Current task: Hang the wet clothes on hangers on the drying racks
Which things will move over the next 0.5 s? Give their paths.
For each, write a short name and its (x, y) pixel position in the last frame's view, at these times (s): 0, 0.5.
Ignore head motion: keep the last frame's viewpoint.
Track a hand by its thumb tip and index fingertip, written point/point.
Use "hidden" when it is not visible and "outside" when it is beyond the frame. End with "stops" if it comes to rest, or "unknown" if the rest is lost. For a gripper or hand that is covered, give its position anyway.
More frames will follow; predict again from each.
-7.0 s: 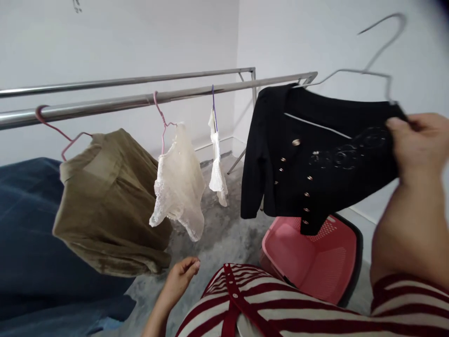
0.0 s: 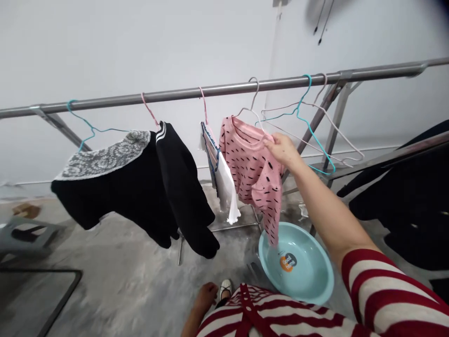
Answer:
pink patterned sweater on a hanger: (251, 168) (287, 194)
left hand: (222, 285)/(220, 293) (224, 258)/(218, 263)
right hand: (264, 139)/(270, 145) (309, 179)/(312, 181)

